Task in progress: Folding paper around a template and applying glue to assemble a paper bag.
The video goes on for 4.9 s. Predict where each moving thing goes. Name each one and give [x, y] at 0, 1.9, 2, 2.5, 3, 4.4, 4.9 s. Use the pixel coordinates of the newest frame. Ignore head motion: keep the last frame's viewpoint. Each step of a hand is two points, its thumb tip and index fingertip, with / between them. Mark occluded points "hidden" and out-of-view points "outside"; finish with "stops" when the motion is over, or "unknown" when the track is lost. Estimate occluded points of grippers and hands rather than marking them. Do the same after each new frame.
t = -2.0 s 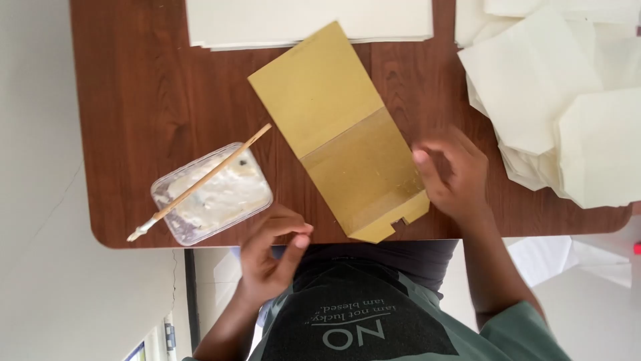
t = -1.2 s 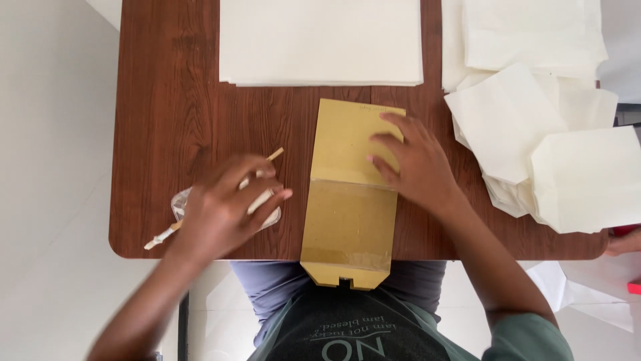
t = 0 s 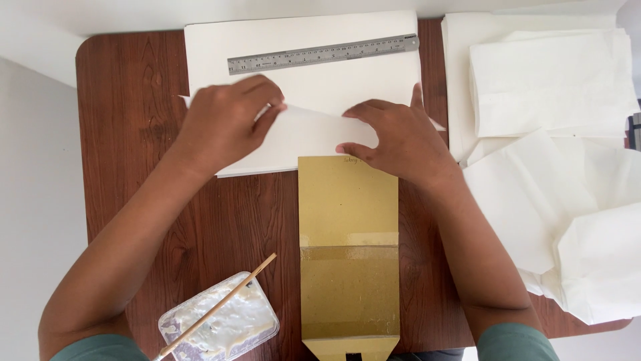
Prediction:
yellow cardboard template: [349, 253] [349, 253] [349, 253] [349, 253] [352, 268] [367, 281] [345, 224]
white paper sheet: [312, 125] [441, 190] [429, 187] [470, 242] [524, 290] [446, 281] [266, 309]
clear plastic glue tub: [219, 321] [219, 321] [219, 321] [206, 288] [193, 275] stops
left hand: [274, 109]/[275, 108] outside outside [266, 331]/[246, 331] outside/[353, 357] outside outside
right hand: [344, 148]/[346, 118] [519, 172]/[534, 183] [500, 180]/[515, 189] [477, 207]/[493, 204] [432, 222]/[448, 210] [383, 325]/[389, 287] [432, 328]/[408, 268]

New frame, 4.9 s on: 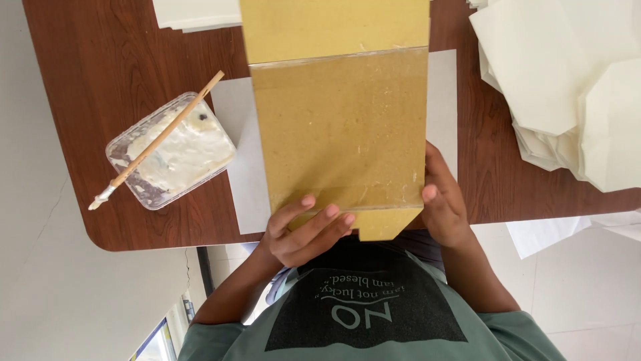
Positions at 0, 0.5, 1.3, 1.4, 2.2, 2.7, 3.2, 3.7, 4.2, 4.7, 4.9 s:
yellow cardboard template: [340, 65] [404, 43] [365, 72] [366, 73] [362, 71] stops
white paper sheet: [245, 155] [307, 145] [300, 140] stops
left hand: [346, 223]/[351, 214] [321, 177]/[301, 138] [303, 165]/[294, 132] [304, 166]/[294, 132] [302, 167]/[290, 132] stops
right hand: [437, 182]/[414, 128] [468, 153]/[475, 114] [382, 189]/[383, 170] stops

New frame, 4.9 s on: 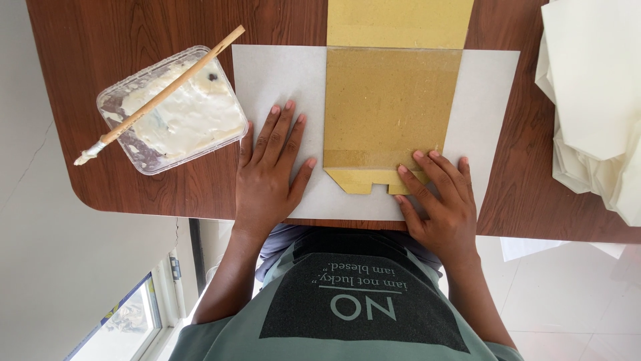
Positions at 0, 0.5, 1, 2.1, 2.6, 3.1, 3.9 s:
yellow cardboard template: [395, 55] [393, 55] [392, 59] [394, 32] stops
white paper sheet: [314, 133] [308, 138] [304, 141] [383, 145] [388, 144] [376, 134] [382, 146]
left hand: [313, 156]/[305, 118] [265, 210]/[247, 188] [300, 213]/[279, 200] [383, 178]/[401, 107] [390, 169]/[404, 102] [353, 94]/[384, 96] [388, 133]/[380, 99]
right hand: [396, 191]/[400, 170] [390, 198]/[399, 171] [393, 201]/[400, 176] [411, 196]/[406, 172] [427, 199]/[418, 165] [379, 204]/[380, 186] [409, 173]/[402, 149]

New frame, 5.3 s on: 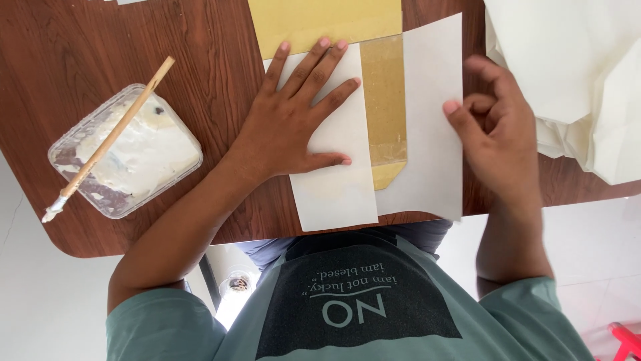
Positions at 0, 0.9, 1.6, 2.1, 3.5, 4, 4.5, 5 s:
left hand: [358, 161]/[359, 79] [347, 110]/[341, 52] [346, 109]/[343, 52] [348, 110]/[343, 51] [340, 96]/[341, 48] [343, 95]/[341, 43] [342, 94]/[345, 44] [333, 92]/[335, 54]
right hand: [449, 103]/[471, 62] [425, 77]/[460, 99] [457, 82]/[493, 95] [410, 75]/[424, 102] [406, 75]/[415, 100] [355, 89]/[373, 109] [352, 87]/[360, 92] [361, 82]/[367, 58]

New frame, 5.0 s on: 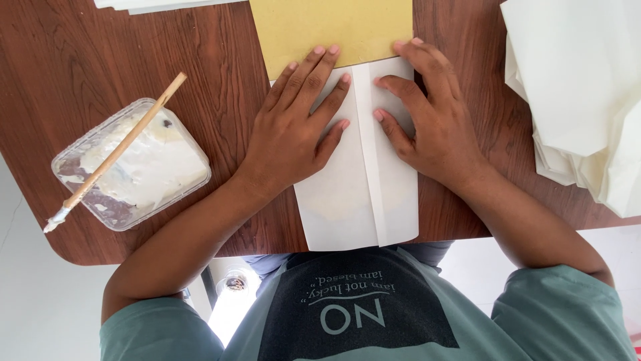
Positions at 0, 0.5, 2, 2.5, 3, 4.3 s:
left hand: [346, 115]/[350, 76] [352, 114]/[351, 74] [352, 206]/[361, 92] [352, 200]/[348, 101] [352, 200]/[362, 110] [351, 215]/[376, 99]
right hand: [376, 107]/[384, 83] [377, 101]/[382, 76] [360, 125]/[392, 97] [385, 241]/[388, 225] [386, 234]/[379, 227] [379, 158]/[378, 101]

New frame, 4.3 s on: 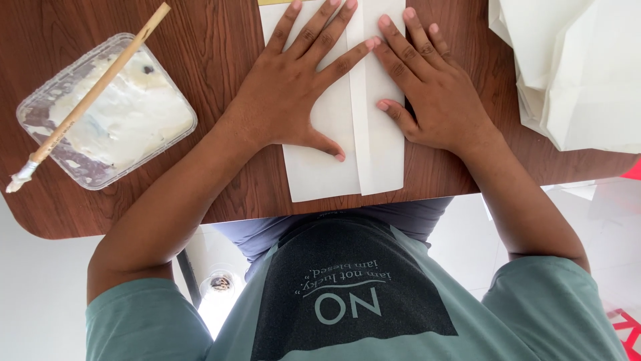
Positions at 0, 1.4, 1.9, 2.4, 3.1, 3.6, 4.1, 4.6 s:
white paper sheet: [340, 100] [344, 111] [340, 111] [332, 120] [340, 118] [334, 115] [326, 109] [301, 107]
finished white paper bag: [599, 80] [599, 80] [599, 80] [599, 80] [494, 93] [561, 97] outside outside
right hand: [376, 101]/[373, 39] [367, 97]/[377, 46] [326, 258]/[304, 208] [284, 250]/[268, 198] [539, 116]/[599, 109] [586, 138]/[604, 127] outside [318, 168]/[310, 134]

